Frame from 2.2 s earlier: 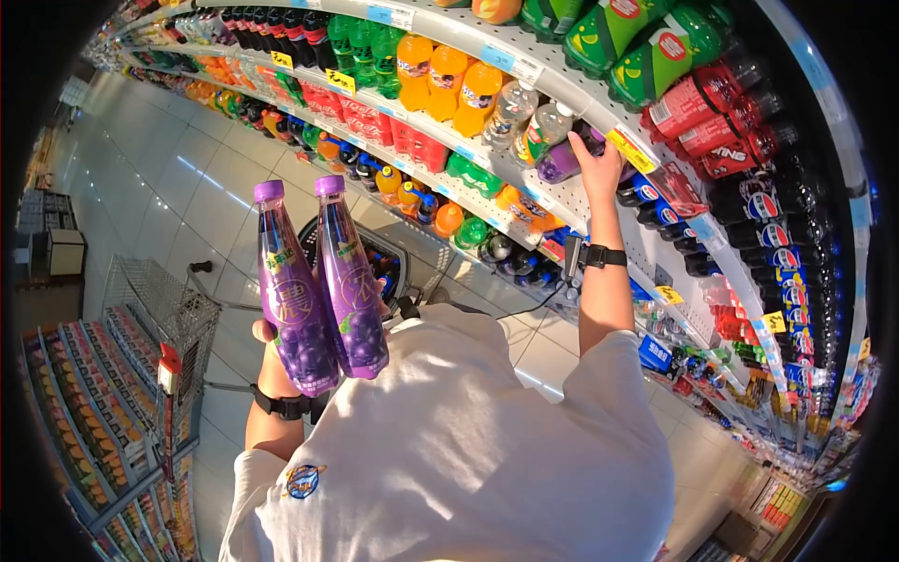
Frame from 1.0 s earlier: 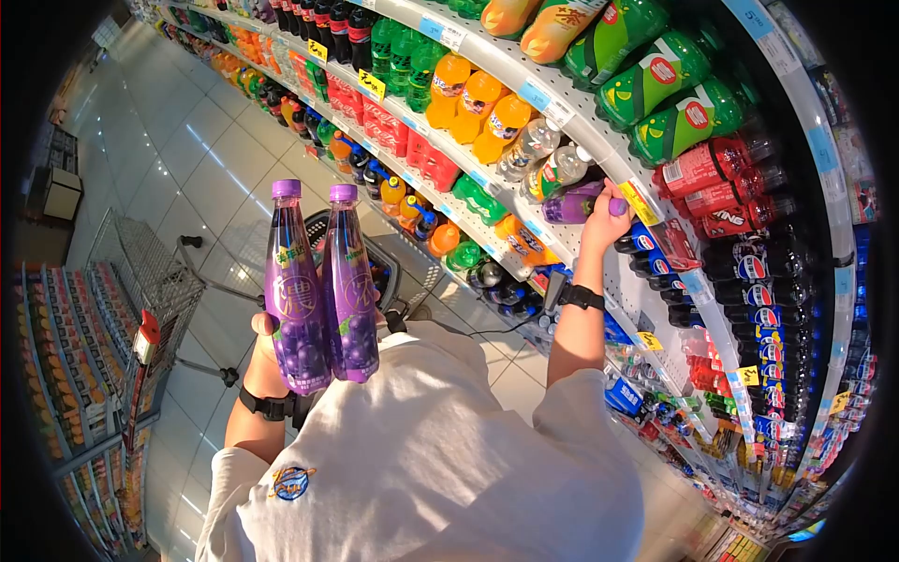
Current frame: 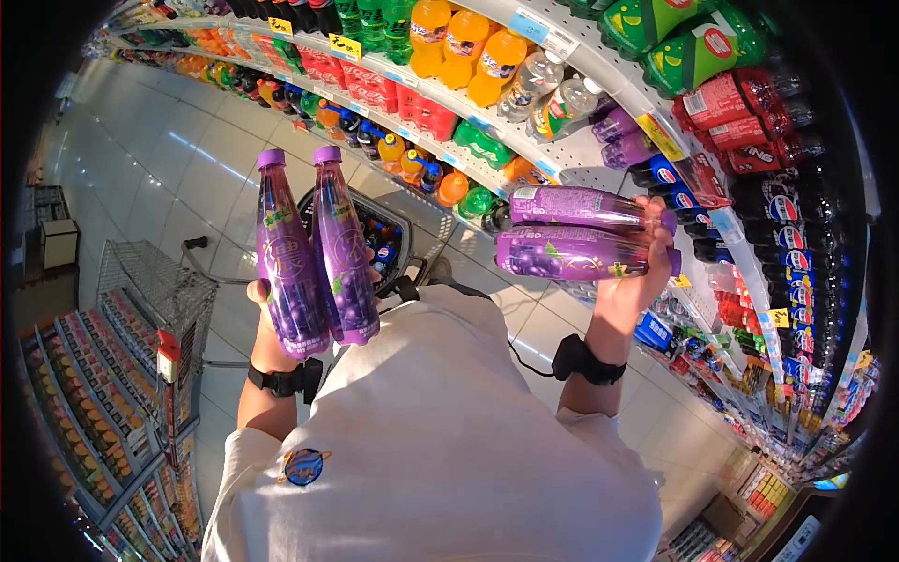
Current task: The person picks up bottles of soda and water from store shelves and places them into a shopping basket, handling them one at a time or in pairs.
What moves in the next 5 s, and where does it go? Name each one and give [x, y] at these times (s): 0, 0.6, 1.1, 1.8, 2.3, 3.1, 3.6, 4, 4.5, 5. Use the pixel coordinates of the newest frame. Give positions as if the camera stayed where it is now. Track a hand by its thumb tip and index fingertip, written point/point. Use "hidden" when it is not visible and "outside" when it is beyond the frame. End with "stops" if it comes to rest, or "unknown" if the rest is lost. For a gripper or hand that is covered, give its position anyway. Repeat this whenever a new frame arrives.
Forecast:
purple grape soda bottle: [288, 257] [245, 255] [278, 234] hidden hidden [337, 238] stops
purple grape soda bottle: [343, 250] [278, 249] [296, 232] hidden hidden [347, 239] [361, 239] stops
purple grape soda bottle: [580, 254] [437, 242] [353, 250] [324, 230] [337, 230] stops
purple grape soda bottle: [583, 209] [435, 215] [348, 236] [320, 220] stops
left hand: [247, 288]/[345, 222] [221, 268]/[288, 242] [265, 240]/[299, 236] unknown
right hand: [659, 241]/[654, 236] [447, 209]/[441, 206] [357, 219]/[355, 219] [328, 200]/[324, 200] [338, 203]/[337, 203] [346, 238]/[343, 243] [356, 237]/[369, 240] [357, 240]/[370, 241] [395, 241]/[401, 237] [542, 129]/[580, 128]

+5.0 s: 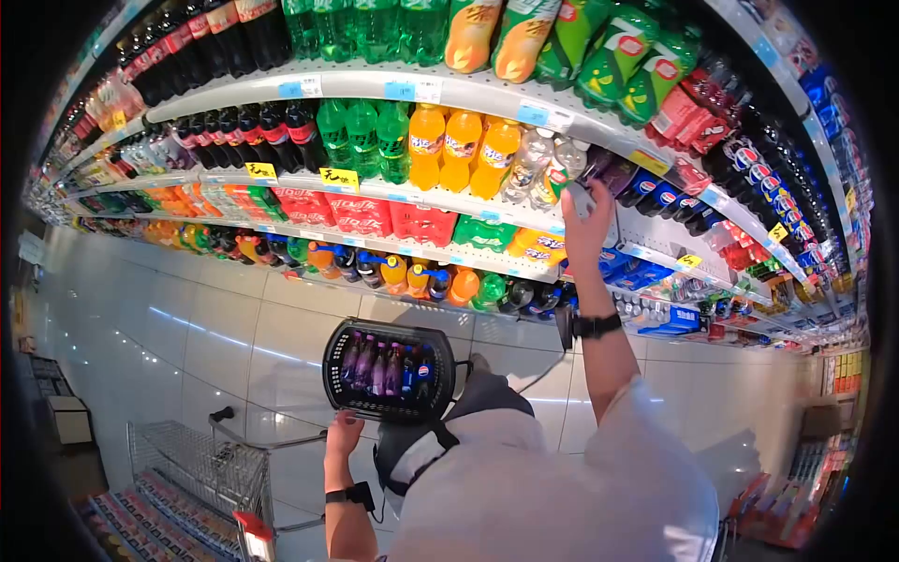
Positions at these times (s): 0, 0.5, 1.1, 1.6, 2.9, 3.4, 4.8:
clear 7UP bottle with white cap: [527, 166] [527, 166] [526, 175] [542, 190] [474, 373] [470, 361] [483, 359]
clear 7UP bottle with white cap: [559, 171] [559, 171] [561, 176] [569, 190] [635, 389] [622, 366] [577, 354]
left hand: [361, 422]/[351, 414] [346, 457]/[334, 450] [340, 453]/[331, 447] [343, 443]/[332, 437] [465, 426]/[525, 367] [472, 437]/[502, 367] [494, 410]/[496, 344]
right hand: [562, 198]/[588, 184] [532, 143]/[563, 129] [535, 138]/[555, 139] [571, 177]/[586, 175] [724, 377]/[734, 395] [720, 322]/[732, 349] [658, 304]/[668, 331]

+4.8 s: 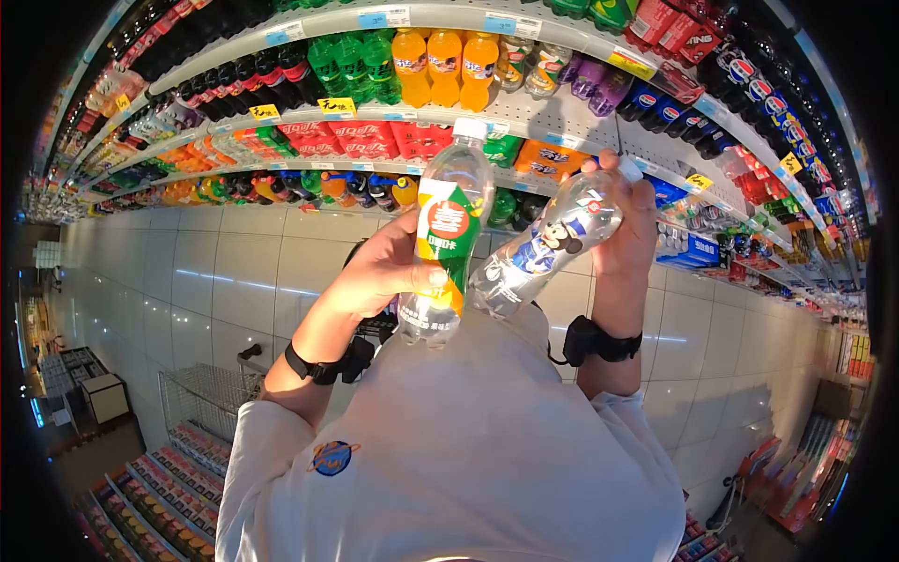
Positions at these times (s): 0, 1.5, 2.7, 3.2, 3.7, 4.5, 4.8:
clear 7UP bottle with white cap: [447, 236] [382, 229] [347, 246] [414, 279] [423, 276] stops
clear 7UP bottle with white cap: [552, 242] [481, 208] [461, 242] [433, 283] [443, 280] stops
left hand: [441, 272]/[455, 218] [402, 268]/[436, 217] [359, 254]/[356, 246] [422, 291]/[410, 290] [432, 289]/[416, 283] [401, 308]/[400, 305] [381, 313]/[376, 307]
right hand: [621, 181]/[636, 211] [487, 165]/[443, 184] [459, 234]/[451, 241] [430, 289]/[438, 284] [438, 285]/[443, 285] [459, 272]/[451, 266] [498, 181]/[500, 168]

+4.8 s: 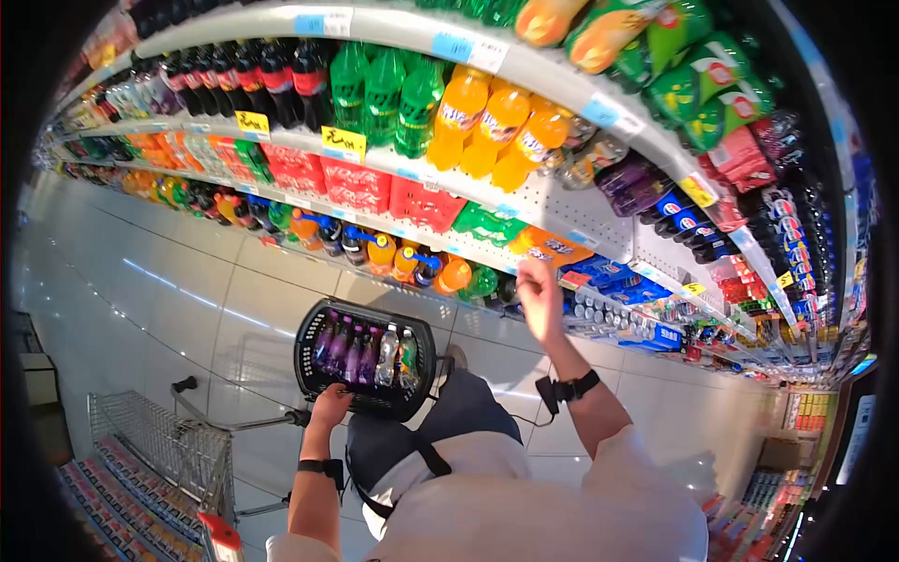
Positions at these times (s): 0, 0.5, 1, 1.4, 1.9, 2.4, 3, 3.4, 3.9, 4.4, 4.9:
orange Fanta bottle: [531, 145] [531, 145] [523, 147] [530, 151] [486, 277] [289, 416] [236, 458] [228, 457] [245, 454] [285, 412] [390, 361]
orange Fanta bottle: [458, 118] [458, 118] [458, 118] [458, 118] [458, 118] [458, 118] [458, 118] [454, 131] [457, 159] [469, 346] [438, 386]
orange Fanta bottle: [494, 131] [494, 131] [494, 131] [494, 131] [494, 131] [494, 131] [494, 131] [506, 142] [514, 161] [485, 309] [462, 366]
left hand: [349, 396]/[341, 386] [329, 436]/[315, 423] [322, 464]/[310, 453] [314, 448]/[303, 435] [378, 430]/[348, 380] [338, 469]/[310, 441] [272, 486]/[243, 468] [264, 481]/[237, 463] [285, 478]/[255, 457] [313, 430]/[294, 409] [396, 378]/[380, 373]
right hand: [519, 280]/[523, 267] [537, 119]/[585, 101] [531, 94]/[565, 83] [539, 124]/[556, 113] [483, 309]/[500, 275] [440, 177]/[457, 151] [443, 80]/[498, 69] [455, 81]/[489, 79] [481, 128]/[497, 122] [487, 329]/[484, 320] [442, 378]/[444, 372]

